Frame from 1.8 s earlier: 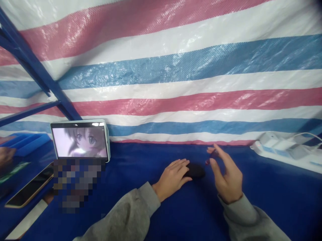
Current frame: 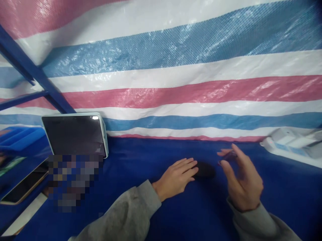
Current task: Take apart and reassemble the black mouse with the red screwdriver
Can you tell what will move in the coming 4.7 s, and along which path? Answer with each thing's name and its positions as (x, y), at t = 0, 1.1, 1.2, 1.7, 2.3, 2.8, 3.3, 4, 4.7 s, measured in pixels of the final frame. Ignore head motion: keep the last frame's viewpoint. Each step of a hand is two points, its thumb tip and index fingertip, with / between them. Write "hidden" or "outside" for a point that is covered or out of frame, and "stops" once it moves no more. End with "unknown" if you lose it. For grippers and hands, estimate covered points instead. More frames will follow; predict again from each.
red screwdriver with clear handle: (224, 159) (222, 163) (213, 167) (199, 186) (193, 190) stops
black mouse body: (202, 170) (199, 167) (194, 163) (186, 160) (191, 164) (193, 168) (194, 168) (194, 168) (194, 171)
black mouse top shell: hidden hidden hidden (187, 158) (191, 162) (193, 165) (194, 166) stops
left hand: (195, 179)/(200, 171) (191, 176)/(197, 165) (188, 172)/(194, 161) (181, 159)/(185, 153) (181, 159)/(188, 155) (183, 165)/(187, 159) (182, 164)/(188, 162) (183, 166)/(190, 165) (190, 179)/(188, 156)
right hand: (221, 162)/(233, 146) (222, 162)/(235, 147) (216, 163)/(222, 151) (203, 189)/(200, 183) (200, 170)/(197, 157) (199, 172)/(196, 160) (200, 173)/(197, 160) (200, 173)/(196, 161) (198, 175)/(196, 162)

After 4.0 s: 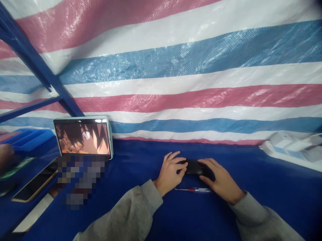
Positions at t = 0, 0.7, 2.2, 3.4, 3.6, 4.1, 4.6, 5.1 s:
black mouse top shell: (196, 167) (196, 169) (195, 158) (194, 155) stops
green and brown circuit board: hidden hidden (192, 172) (197, 159) stops
left hand: (185, 167)/(191, 167) (191, 180)/(189, 158) (188, 173)/(188, 169) (191, 165)/(193, 154) stops
right hand: (201, 174)/(197, 163) (200, 177)/(197, 163) (204, 164)/(201, 157) (205, 165)/(204, 154) (206, 166)/(203, 155) (207, 166)/(205, 158) (207, 165)/(207, 173) (205, 166)/(206, 154)

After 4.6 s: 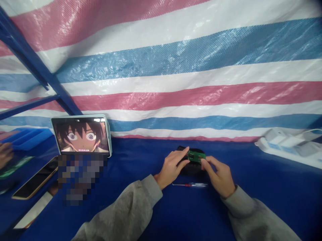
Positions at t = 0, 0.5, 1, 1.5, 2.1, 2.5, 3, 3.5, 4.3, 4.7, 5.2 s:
green and brown circuit board: (196, 157) (196, 156) (196, 157) (196, 157) (195, 157) (196, 157) (196, 159) (195, 161) (190, 166) (189, 162) (188, 165)
left hand: (189, 162)/(190, 149) (188, 161)/(189, 150) (188, 161)/(189, 150) (188, 162)/(189, 150) (188, 162)/(189, 151) (189, 163)/(189, 150) (191, 166)/(191, 152) (190, 165)/(191, 157) (185, 168)/(187, 164) (183, 164)/(185, 159) (183, 167)/(186, 161)
right hand: (203, 160)/(204, 169) (201, 162)/(202, 150) (202, 163)/(203, 150) (202, 163)/(203, 150) (202, 163)/(202, 150) (202, 163)/(203, 151) (203, 161)/(203, 169) (204, 161)/(203, 168) (207, 158)/(204, 164) stops

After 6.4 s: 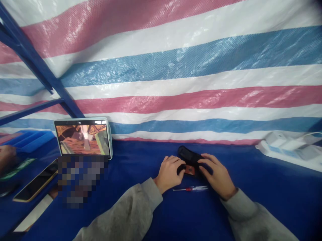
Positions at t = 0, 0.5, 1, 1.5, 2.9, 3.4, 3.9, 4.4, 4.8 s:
black mouse top shell: (192, 157) (199, 153) (194, 161) (195, 166) stops
left hand: (184, 170)/(186, 166) (185, 168)/(187, 163) (190, 169)/(186, 151) (190, 178)/(190, 154) stops
right hand: (202, 165)/(199, 162) (207, 159)/(207, 156) (208, 158)/(207, 157) (199, 173)/(195, 159) (196, 175)/(189, 162) stops

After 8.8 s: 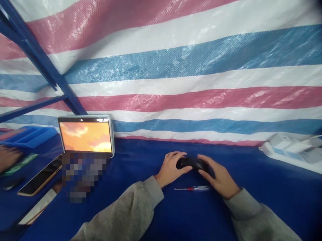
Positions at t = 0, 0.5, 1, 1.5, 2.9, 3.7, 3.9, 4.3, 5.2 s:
red screwdriver with clear handle: (193, 189) (193, 189) (193, 189) (196, 170) (203, 162) (205, 161) (214, 154) (217, 154) (211, 157)
black mouse body: (194, 167) (192, 168) (188, 164) (186, 164) (188, 167) (188, 168) (188, 168) (190, 166) (191, 167)
left hand: (191, 168)/(188, 155) (195, 174)/(194, 160) (190, 165)/(191, 157) (177, 152)/(183, 155) (187, 161)/(187, 161) (190, 166)/(190, 161) (186, 165)/(191, 161) (194, 172)/(196, 163) (196, 174)/(195, 163)
right hand: (200, 170)/(197, 157) (199, 165)/(196, 162) (202, 194)/(203, 186) (206, 171)/(205, 170) (210, 164)/(211, 160) (212, 159)/(211, 158) (219, 149)/(216, 150) (217, 152)/(215, 150) (211, 155)/(210, 151)

